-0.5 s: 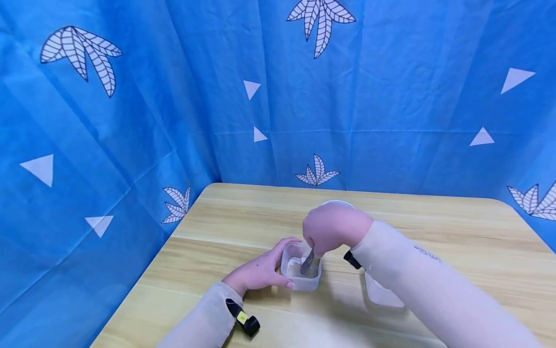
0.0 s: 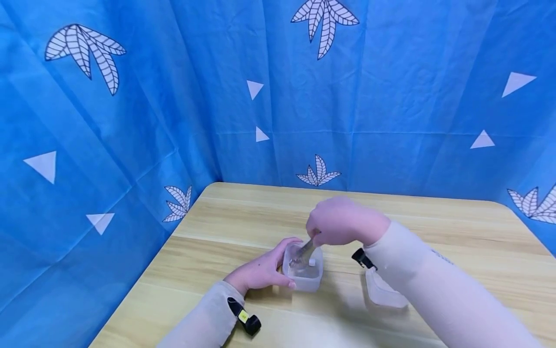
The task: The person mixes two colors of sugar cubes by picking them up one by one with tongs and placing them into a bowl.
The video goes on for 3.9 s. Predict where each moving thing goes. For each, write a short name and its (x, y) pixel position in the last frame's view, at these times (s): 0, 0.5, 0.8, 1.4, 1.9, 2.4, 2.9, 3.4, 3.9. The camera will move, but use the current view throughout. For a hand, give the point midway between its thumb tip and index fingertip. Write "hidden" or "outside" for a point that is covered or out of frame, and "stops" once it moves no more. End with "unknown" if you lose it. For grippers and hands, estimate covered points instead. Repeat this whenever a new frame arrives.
metal tongs: (307, 250) (343, 215) (359, 210) (358, 210) (340, 232) (321, 257) (319, 259) (318, 260) (349, 213)
white sugar cube: (295, 264) (315, 215) hidden hidden hidden hidden hidden hidden hidden
right hand: (317, 246) (350, 220) (364, 215) (366, 217) (350, 234) (326, 258) (324, 262) (325, 263) (355, 219)

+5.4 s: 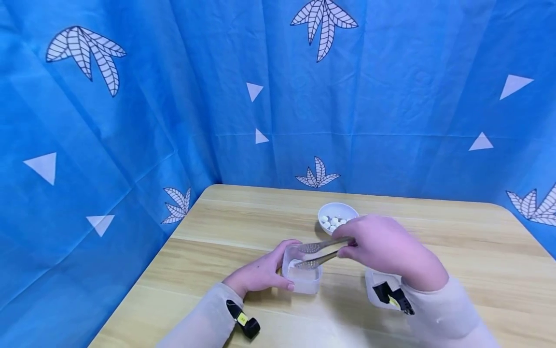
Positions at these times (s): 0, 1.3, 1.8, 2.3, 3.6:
metal tongs: (326, 251) (307, 263) (332, 228) (358, 210) (425, 228)
right hand: (332, 250) (314, 265) (341, 229) (364, 213) (430, 233)

